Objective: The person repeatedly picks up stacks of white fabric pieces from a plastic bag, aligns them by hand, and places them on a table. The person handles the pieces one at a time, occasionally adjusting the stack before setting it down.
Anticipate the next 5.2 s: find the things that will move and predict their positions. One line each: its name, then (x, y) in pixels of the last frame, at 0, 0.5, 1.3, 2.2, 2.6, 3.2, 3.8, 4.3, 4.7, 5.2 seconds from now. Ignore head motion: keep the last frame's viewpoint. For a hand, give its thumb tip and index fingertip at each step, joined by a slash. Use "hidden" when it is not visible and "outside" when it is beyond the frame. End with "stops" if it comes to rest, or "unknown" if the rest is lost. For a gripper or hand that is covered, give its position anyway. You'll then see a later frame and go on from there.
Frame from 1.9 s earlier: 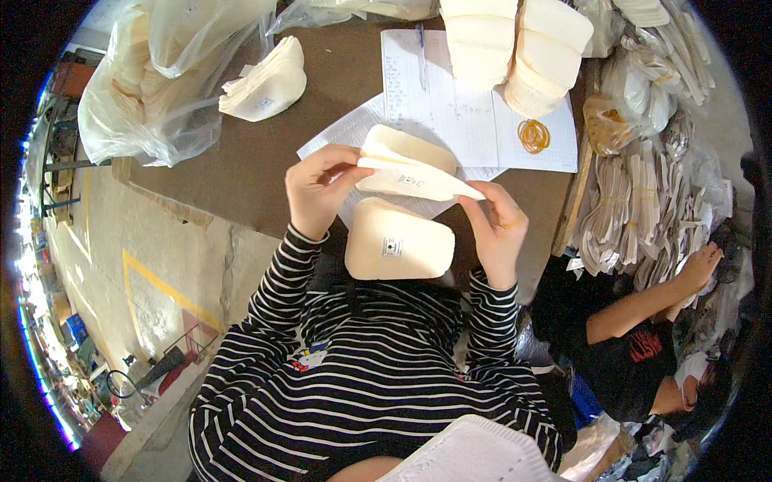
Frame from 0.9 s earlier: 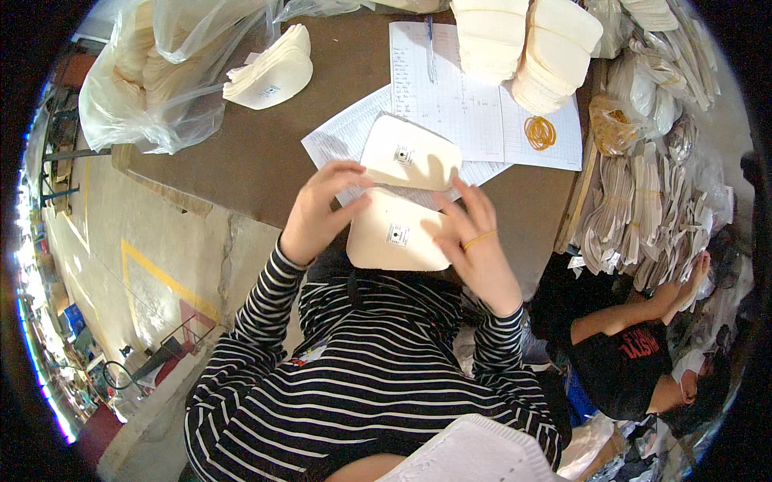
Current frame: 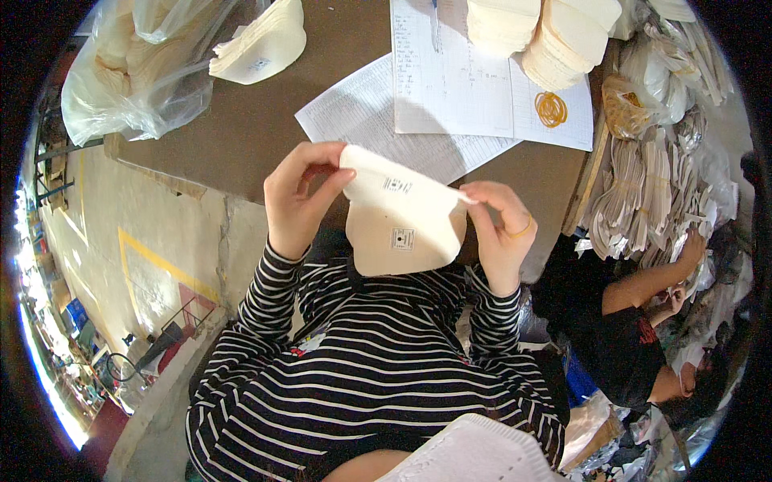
thick stack of white fabric pieces: (404, 241) (404, 241) (404, 241) (406, 225) (408, 211) (409, 216) (404, 174) (422, 142) (418, 65) (384, 73)
white fabric piece with label: (402, 183) (405, 239) (407, 246) hidden hidden hidden hidden hidden hidden hidden
left hand: (351, 174)/(343, 153) (359, 239)/(350, 209) (363, 235)/(357, 219) (384, 251)/(388, 193) (386, 217)/(380, 160) (382, 227)/(397, 172) (406, 188)/(411, 129) (409, 168)/(392, 91) (415, 113)/(387, 56) (393, 122)/(406, 81)
right hand: (468, 200)/(470, 193) (458, 233)/(462, 220) (453, 246)/(461, 234) (424, 255)/(435, 178) (428, 229)/(453, 175) (423, 250)/(439, 186) (421, 201)/(435, 156) (429, 169)/(454, 130) (412, 102)/(459, 65) (383, 134)/(416, 61)

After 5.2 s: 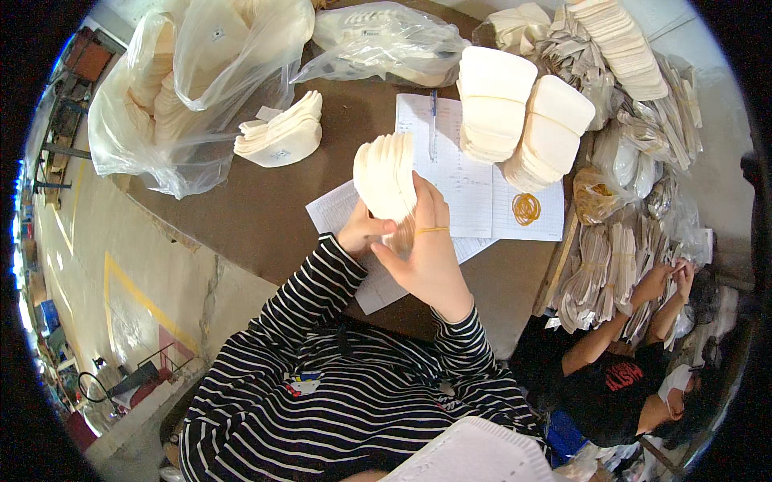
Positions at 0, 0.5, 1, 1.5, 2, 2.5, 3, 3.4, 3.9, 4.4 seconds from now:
thick stack of white fabric pieces: (386, 178) (387, 191) (393, 190) (401, 190) (406, 192) (408, 193) (408, 194) (416, 195) (413, 195) (411, 253)
left hand: (391, 222)/(402, 180) (378, 208)/(410, 183) (377, 205)/(401, 182) (386, 205)/(399, 178) (393, 209)/(402, 180) (395, 210)/(404, 181) (394, 210)/(403, 181) (401, 218)/(406, 184) (404, 234)/(403, 182) (394, 256)/(359, 215)
right hand: (382, 234)/(415, 174) (409, 210)/(414, 188) (413, 209)/(415, 192) (421, 202)/(424, 189) (423, 202)/(426, 189) (416, 204)/(421, 190) (414, 202)/(417, 190) (417, 203)/(421, 192) (402, 212)/(425, 181) (423, 252)/(454, 215)

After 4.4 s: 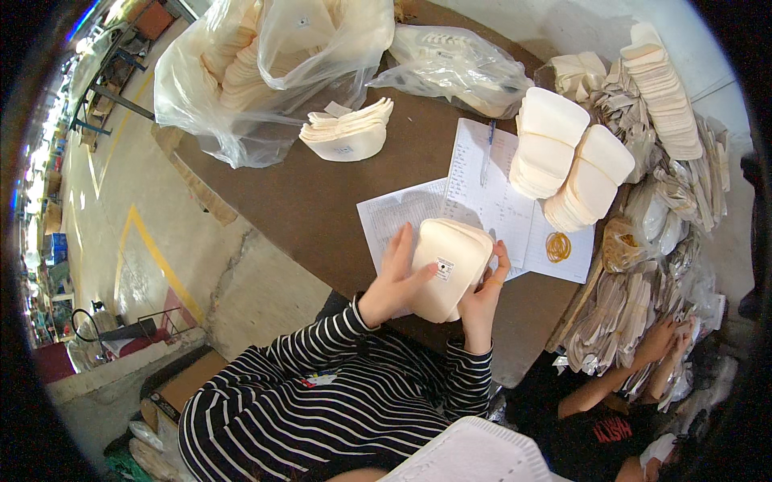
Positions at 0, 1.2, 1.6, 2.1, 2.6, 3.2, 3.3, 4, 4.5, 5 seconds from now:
thick stack of white fabric pieces: (448, 268) (481, 253) stops
thin stack of white fabric pieces: (346, 142) (353, 141) (352, 149) (415, 205) (450, 297) (454, 301) (457, 297) (450, 298) (449, 301) (447, 305)
left hand: (431, 267)/(405, 222) (345, 155)/(344, 135) (342, 155)/(338, 137) (391, 231)/(374, 165) (435, 283)/(448, 251) (436, 280)/(430, 269) (435, 277)/(429, 264) (432, 271)/(426, 262) (430, 287)/(433, 277) (430, 314)/(442, 293)
right hand: (457, 269)/(492, 241) (522, 297)/(532, 286) (525, 301)/(534, 287) (494, 302)/(527, 262) (455, 310)/(493, 272) (458, 311)/(479, 285) (459, 311)/(477, 289) (470, 305)/(474, 291) (468, 308)/(470, 297) (470, 321)/(474, 308)

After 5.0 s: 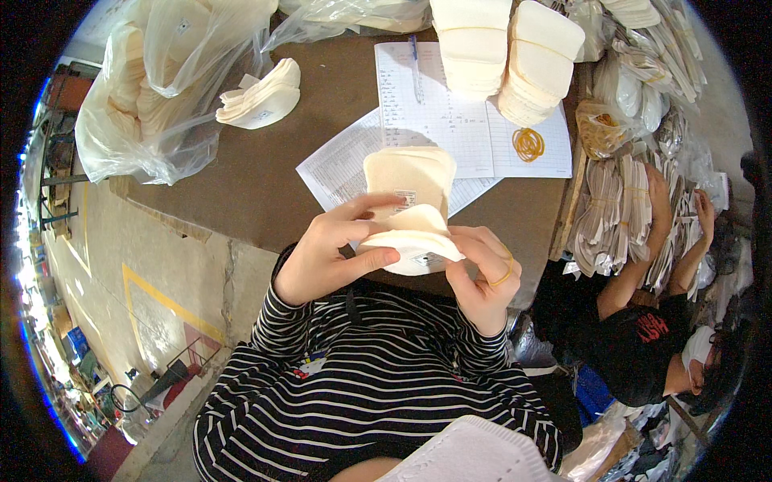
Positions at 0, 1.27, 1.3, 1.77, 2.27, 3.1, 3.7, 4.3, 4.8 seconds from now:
thin stack of white fabric pieces: (411, 243) (412, 211) (409, 207) (413, 211) (420, 215) (404, 234) (408, 240) (395, 235) (422, 208)
left hand: (396, 259)/(402, 232) (337, 194)/(337, 168) (338, 195)/(338, 171) (395, 221)/(368, 192) (392, 227)/(380, 190) (377, 240)/(367, 195) (389, 265)/(369, 191) (368, 217)/(370, 198) (398, 220)/(363, 158)
right hand: (446, 254)/(444, 238) (426, 217)/(445, 184) (421, 213)/(444, 178) (424, 212)/(466, 179) (429, 223)/(457, 186) (426, 259)/(460, 196) (429, 254)/(437, 227) (418, 249)/(424, 222) (444, 209)/(461, 168)

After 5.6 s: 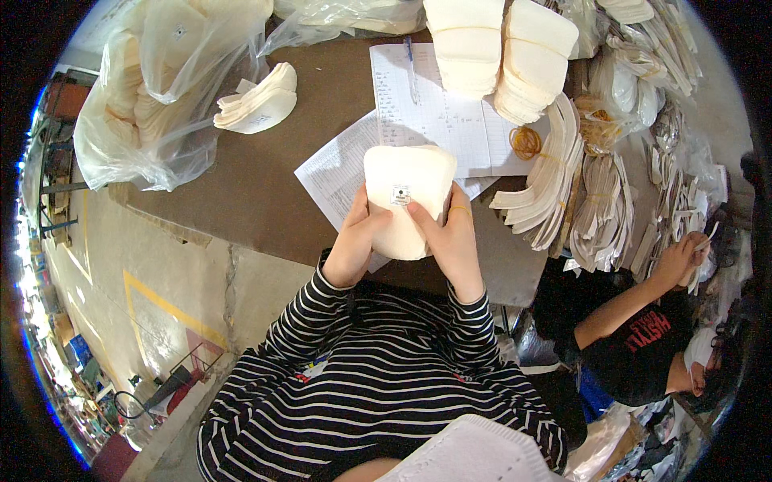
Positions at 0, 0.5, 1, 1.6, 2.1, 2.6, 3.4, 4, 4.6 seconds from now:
thick stack of white fabric pieces: (408, 199) (377, 200) (352, 192) (350, 198) (325, 167) (360, 195) (366, 193) (369, 194) (375, 193)
left hand: (389, 214)/(383, 177) (329, 181)/(371, 168) (384, 230)/(365, 153) (372, 219)/(366, 149) (289, 159)/(321, 139) (348, 155)/(374, 149) (352, 162)/(376, 155) (354, 162)/(375, 155) (357, 168)/(378, 161)
right hand: (413, 205)/(445, 176) (360, 232)/(416, 164) (415, 246)/(519, 164) (366, 254)/(393, 143) (455, 175)/(453, 151) (394, 205)/(404, 177) (407, 198)/(408, 177) (404, 198)/(404, 177) (397, 202)/(398, 177)

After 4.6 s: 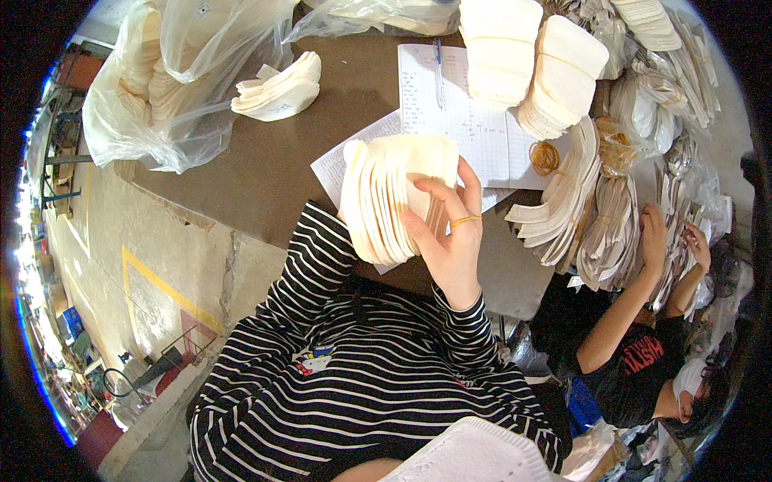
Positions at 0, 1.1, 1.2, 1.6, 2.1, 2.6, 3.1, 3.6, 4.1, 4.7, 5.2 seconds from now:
thick stack of white fabric pieces: (396, 196) (402, 195) (403, 195) (406, 194) (406, 191) (413, 182) (469, 188) (425, 178) (422, 188) (416, 208) (414, 222)
left hand: (373, 167)/(394, 161) (364, 169)/(412, 169) (371, 167)/(417, 169) (366, 166)/(405, 163) (364, 168)/(408, 157) (388, 168)/(416, 162) (414, 177)/(412, 158) (423, 196)/(402, 168) (416, 195)/(397, 152) (396, 230)/(406, 191) (376, 209)/(416, 207)
right hand: (415, 207)/(418, 182) (404, 216)/(406, 192) (405, 217)/(405, 193) (399, 216)/(400, 194) (410, 212)/(413, 192) (425, 215)/(441, 179) (503, 202)/(506, 181) (430, 218)/(449, 170) (440, 220)/(517, 166) (453, 235)/(483, 173) (477, 228)/(454, 178)

